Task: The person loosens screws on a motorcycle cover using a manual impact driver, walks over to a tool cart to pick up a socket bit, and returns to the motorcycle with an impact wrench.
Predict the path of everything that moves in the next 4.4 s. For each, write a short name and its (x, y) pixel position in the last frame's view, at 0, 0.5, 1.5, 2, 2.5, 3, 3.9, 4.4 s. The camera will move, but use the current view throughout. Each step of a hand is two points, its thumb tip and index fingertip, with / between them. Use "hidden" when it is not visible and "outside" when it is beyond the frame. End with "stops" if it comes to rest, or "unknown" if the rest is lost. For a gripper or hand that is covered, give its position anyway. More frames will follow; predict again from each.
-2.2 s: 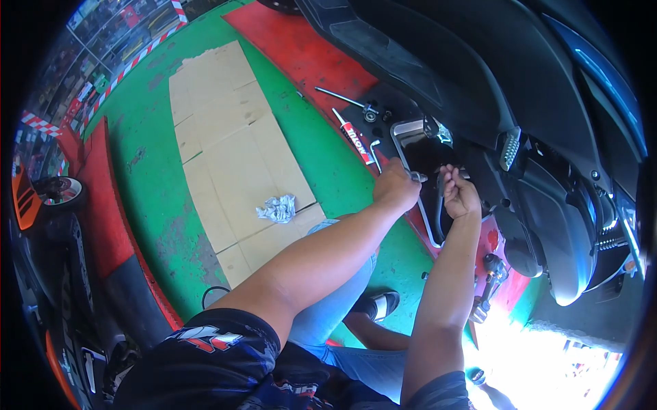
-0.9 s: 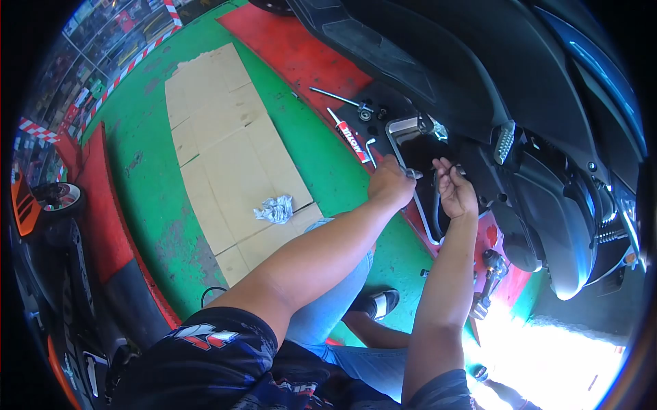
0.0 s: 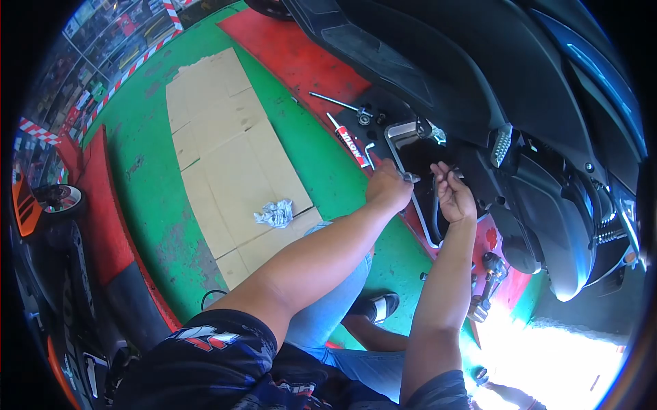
silver manual impact driver: (406, 177) (406, 177) (407, 178) (404, 175) (393, 165) (398, 172) (458, 312) (468, 333)
long screwdriver bit: hidden hidden hidden hidden hidden hidden (485, 322) (493, 339)
left hand: (405, 182)/(391, 173) (406, 181)/(391, 172) (406, 181)/(391, 172) (406, 180)/(390, 171) (399, 171)/(382, 164) (399, 176)/(385, 166) (450, 308)/(449, 305) (458, 335)/(462, 324)
right hand: (450, 167)/(445, 166) (452, 168)/(445, 167) (457, 167)/(450, 163) (456, 162)/(452, 161) (428, 186)/(425, 187) (410, 212)/(408, 211) (499, 326)/(494, 323) (507, 341)/(502, 341)

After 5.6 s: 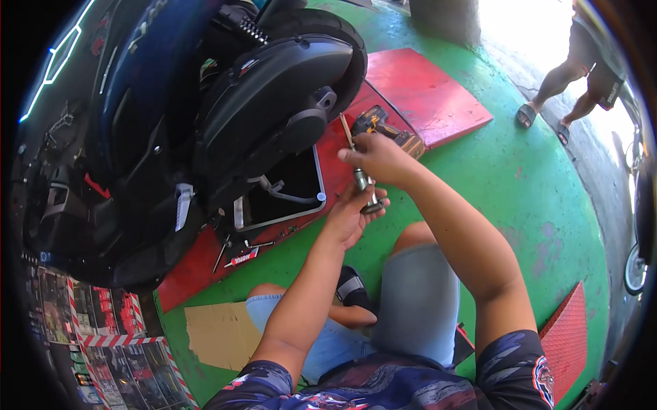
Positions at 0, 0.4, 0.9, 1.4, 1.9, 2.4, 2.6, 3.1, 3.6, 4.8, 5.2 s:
silver manual impact driver: (364, 186) (374, 151) (365, 137) (356, 135) (353, 133) (356, 133) stops
long screwdriver bit: (346, 128) (349, 120) (345, 109) (338, 107) stops
left hand: (372, 189)/(377, 181) (380, 157)/(386, 153) (351, 123)/(353, 118) (344, 121)/(345, 115) (343, 119)/(349, 122) (356, 110)/(356, 118) (354, 109)/(353, 117) (349, 115)/(350, 123) (350, 116)/(355, 123) (350, 117)/(359, 124) (351, 121)/(358, 121)
right hand: (344, 156)/(355, 151) (375, 177)/(382, 145) (373, 145)/(369, 128) (363, 141)/(359, 122) (358, 131)/(356, 132) (355, 135)/(353, 142) (351, 139)/(354, 147) (356, 141)/(362, 134) (356, 149)/(365, 138) (363, 145)/(364, 140) (376, 131)/(357, 147)

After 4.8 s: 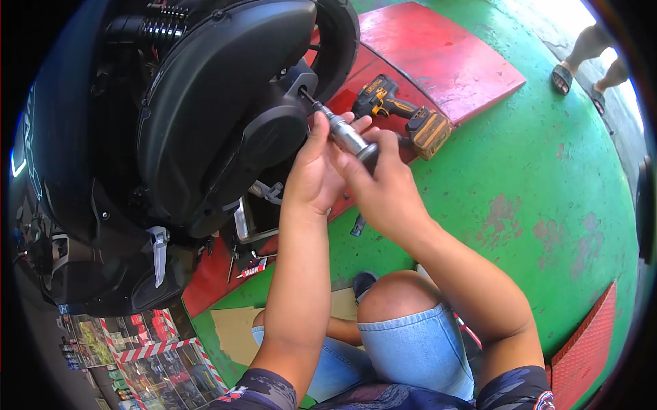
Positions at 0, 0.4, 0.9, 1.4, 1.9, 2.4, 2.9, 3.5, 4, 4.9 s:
left hand: (328, 114)/(349, 119) (334, 118)/(348, 113) (334, 115)/(340, 120) (325, 115)/(339, 120) (319, 115)/(335, 112) (327, 119)/(335, 122) (322, 125)/(343, 115) (318, 124)/(338, 114) (331, 120)/(342, 114) (319, 125)/(343, 114)
right hand: (356, 158)/(358, 147) (374, 131)/(349, 159) (350, 168)/(367, 138) (341, 167)/(358, 144) (355, 134)/(345, 155) (343, 172)/(352, 133) (361, 135)/(341, 163) (366, 133)/(337, 173) (372, 138)/(368, 143) (378, 138)/(349, 164)

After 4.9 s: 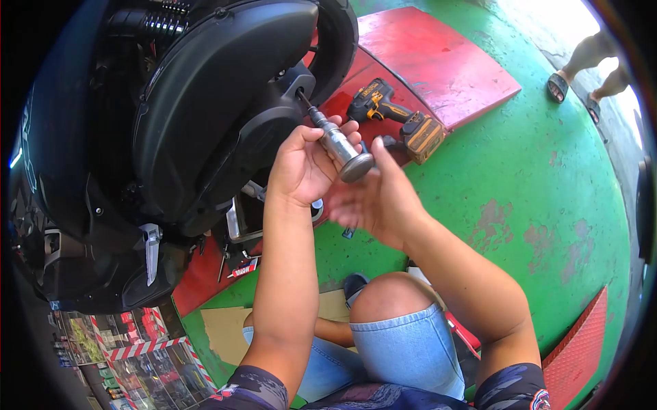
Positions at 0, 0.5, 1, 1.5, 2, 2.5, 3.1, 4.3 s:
silver manual impact driver: (340, 148) (344, 143) (344, 146) (340, 149) (339, 151) (341, 150) (351, 148) (329, 264)
long screwdriver bit: (305, 99) (306, 98) (307, 101) (306, 101) (306, 101) (307, 102) (309, 103) (275, 239)
left hand: (315, 127)/(339, 117) (331, 121)/(336, 124) (335, 125)/(336, 130) (323, 130)/(338, 111) (324, 130)/(334, 119) (335, 121)/(338, 121) (316, 110)/(326, 106) (278, 249)/(288, 253)
right hand: (374, 142)/(344, 167) (330, 173)/(361, 148) (336, 177)/(356, 156) (371, 142)/(336, 177) (363, 146)/(359, 154) (339, 170)/(363, 153) (342, 175)/(366, 168) (316, 127)/(303, 134)

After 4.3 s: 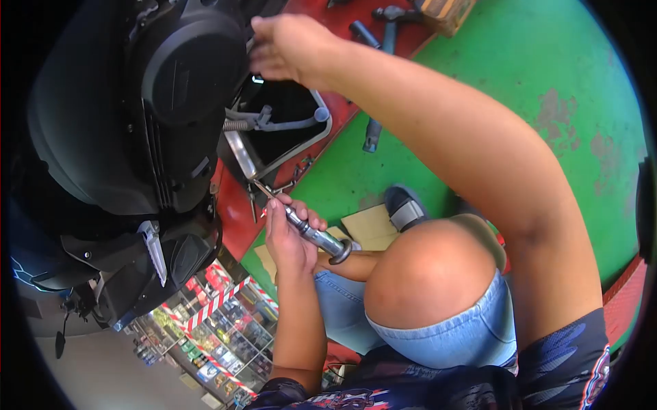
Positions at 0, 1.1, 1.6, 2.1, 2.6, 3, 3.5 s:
silver manual impact driver: (318, 238) (287, 268) (244, 356) (264, 229) (284, 179) (264, 195) (264, 195)
long screwdriver bit: (264, 190) (264, 209) (240, 267) hidden hidden hidden hidden
left hand: (271, 201)/(287, 201) (270, 217)/(289, 215) (244, 265)/(254, 264) (265, 206)/(265, 201) (291, 170)/(290, 167) (269, 182)/(274, 182) (324, 217)/(326, 211)
right hand: (253, 25)/(250, 42) (197, 10)/(245, 12) (288, 332)/(317, 274) (273, 304)/(270, 256) (296, 270)/(292, 227) (291, 270)/(286, 227) (250, 305)/(255, 280)

